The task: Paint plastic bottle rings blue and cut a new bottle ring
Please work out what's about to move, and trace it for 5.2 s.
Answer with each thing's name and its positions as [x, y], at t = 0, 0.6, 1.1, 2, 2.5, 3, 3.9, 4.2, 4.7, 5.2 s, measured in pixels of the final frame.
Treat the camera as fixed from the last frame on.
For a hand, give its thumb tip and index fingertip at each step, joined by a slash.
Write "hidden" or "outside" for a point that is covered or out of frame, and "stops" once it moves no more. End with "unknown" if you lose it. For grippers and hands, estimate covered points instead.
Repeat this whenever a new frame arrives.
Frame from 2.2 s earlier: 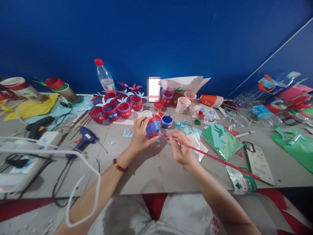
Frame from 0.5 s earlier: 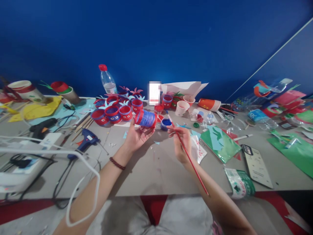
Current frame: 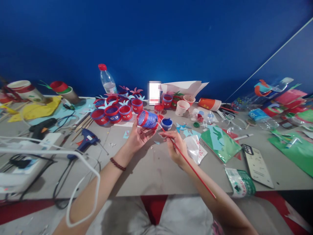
right hand: [167, 139]/[163, 135] [164, 143]/[159, 142] [167, 140]/[160, 140] [171, 139]/[164, 139] [163, 143]/[158, 145] [168, 141]/[162, 140] [164, 142]/[159, 143] [170, 139]/[163, 139] [164, 143]/[159, 144] [166, 141]/[160, 142]

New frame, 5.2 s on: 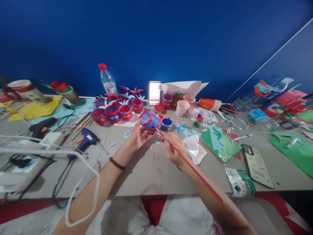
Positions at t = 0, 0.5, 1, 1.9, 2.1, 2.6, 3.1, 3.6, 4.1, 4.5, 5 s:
long red paintbrush: [187, 162] [186, 164] [188, 160] [183, 162] [182, 162] [184, 160] [180, 165] [181, 159] [181, 161] [182, 161] [182, 159]
right hand: [166, 140]/[160, 142] [166, 140]/[161, 142] [164, 141]/[159, 142] [162, 142]/[157, 144] [162, 142]/[156, 144] [168, 137]/[162, 137] [162, 143]/[157, 145] [161, 140]/[156, 139] [165, 139]/[159, 134] [159, 142]/[154, 141] [161, 141]/[156, 136]

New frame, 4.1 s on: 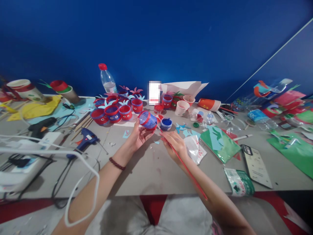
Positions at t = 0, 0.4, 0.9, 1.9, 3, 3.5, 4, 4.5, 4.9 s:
blue and red painted bottle ring: [148, 120] [147, 121] [149, 120] [151, 122] [149, 121] [154, 122] [157, 129] [153, 129] [151, 128]
long red paintbrush: [181, 161] [182, 161] [182, 159] [180, 159] [181, 161] [186, 152] [180, 150] [186, 150] [200, 142]
left hand: [139, 118]/[152, 123] [137, 118]/[149, 124] [139, 119]/[150, 124] [140, 119]/[151, 125] [139, 118]/[149, 124] [155, 132]/[146, 116] [160, 139]/[149, 118] [160, 138]/[148, 117] [157, 134]/[150, 118]
right hand: [164, 139]/[159, 134] [159, 143]/[153, 141] [161, 141]/[155, 136] [159, 143]/[152, 139] [160, 144]/[153, 143] [181, 134]/[176, 131] [172, 133]/[172, 126] [174, 133]/[170, 128] [177, 130]/[172, 130]

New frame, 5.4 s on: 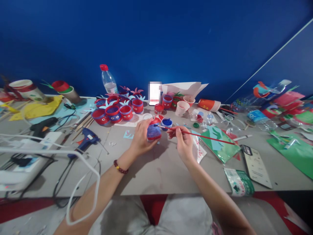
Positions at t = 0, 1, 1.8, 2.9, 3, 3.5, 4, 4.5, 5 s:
blue and red painted bottle ring: [154, 131] [155, 133] [154, 130] [151, 126] [150, 125] [143, 120] [140, 120] stops
long red paintbrush: [197, 135] [198, 157] [200, 138] [198, 155] [195, 152] [177, 143] [165, 143] [176, 127] [178, 126]
left hand: [160, 137]/[153, 118] [160, 138]/[155, 122] [160, 138]/[150, 118] [156, 133]/[144, 115] [155, 132]/[142, 115] [149, 127]/[136, 113] [146, 125]/[132, 113] [146, 126]/[132, 113] [143, 124]/[127, 112]
right hand: [178, 128]/[172, 130] [171, 138]/[165, 138] [177, 130]/[172, 131] [177, 135]/[171, 133] [179, 133]/[173, 130] [173, 131]/[169, 126] [168, 134]/[161, 130] [173, 126]/[171, 125] [168, 121]/[166, 121]

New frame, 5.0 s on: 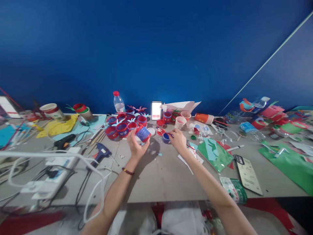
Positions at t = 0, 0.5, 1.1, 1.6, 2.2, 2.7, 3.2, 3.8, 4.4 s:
blue and red painted bottle ring: [143, 134] [143, 134] [137, 133] [135, 131] [144, 134] [146, 134] [150, 135] [148, 135] [144, 130]
round white paint lid: [152, 131] [152, 131] [149, 131] [150, 130] hidden hidden hidden hidden [169, 129]
left hand: [148, 138]/[135, 129] [148, 138]/[136, 129] [144, 136]/[129, 130] [142, 136]/[127, 129] [147, 137]/[140, 127] [148, 137]/[147, 129] [150, 139]/[152, 132] [151, 140]/[147, 130] [142, 136]/[134, 127]
right hand: [169, 135]/[167, 134] [168, 129]/[166, 128] [149, 136]/[149, 128] [150, 135]/[149, 127] [168, 129]/[174, 123] [166, 127]/[169, 123] [152, 129]/[151, 130] [150, 130]/[149, 131] [148, 131]/[145, 131]

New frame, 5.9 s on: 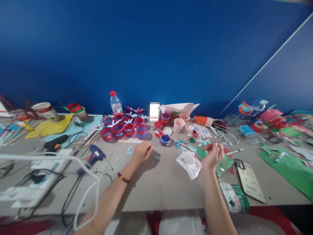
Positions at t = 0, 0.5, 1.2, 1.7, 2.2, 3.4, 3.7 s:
left hand: [151, 147]/[151, 151] [150, 144]/[149, 148] [132, 135]/[147, 131] [134, 135]/[147, 131] [141, 137]/[148, 132] [146, 140]/[155, 139] [146, 142]/[152, 147]
right hand: [215, 143]/[211, 147] [209, 142]/[204, 145] [207, 141]/[202, 144] [203, 141]/[198, 144] [202, 141]/[198, 144] [199, 140]/[195, 143] [198, 140]/[195, 143]

